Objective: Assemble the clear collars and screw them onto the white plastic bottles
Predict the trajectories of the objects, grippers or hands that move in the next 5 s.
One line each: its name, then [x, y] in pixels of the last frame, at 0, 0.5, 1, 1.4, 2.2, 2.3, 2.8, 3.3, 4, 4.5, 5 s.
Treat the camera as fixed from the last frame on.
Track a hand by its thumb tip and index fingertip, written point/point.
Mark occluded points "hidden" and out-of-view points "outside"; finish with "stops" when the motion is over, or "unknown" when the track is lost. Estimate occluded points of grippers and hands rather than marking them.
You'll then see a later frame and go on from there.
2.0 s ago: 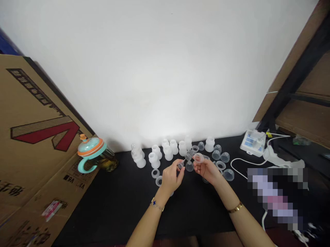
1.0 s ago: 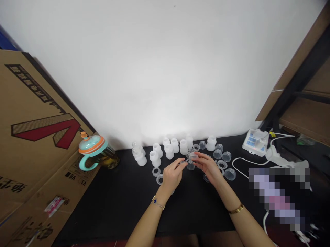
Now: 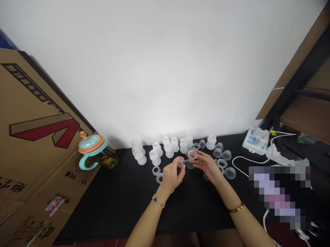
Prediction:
clear plastic collar ring: [192, 155] [192, 156] [189, 156] [188, 159] [187, 161] stops
right hand: [196, 155]/[194, 151] [195, 155]/[193, 151] [193, 156]/[191, 151] [192, 158]/[190, 154] [190, 160]/[189, 157] stops

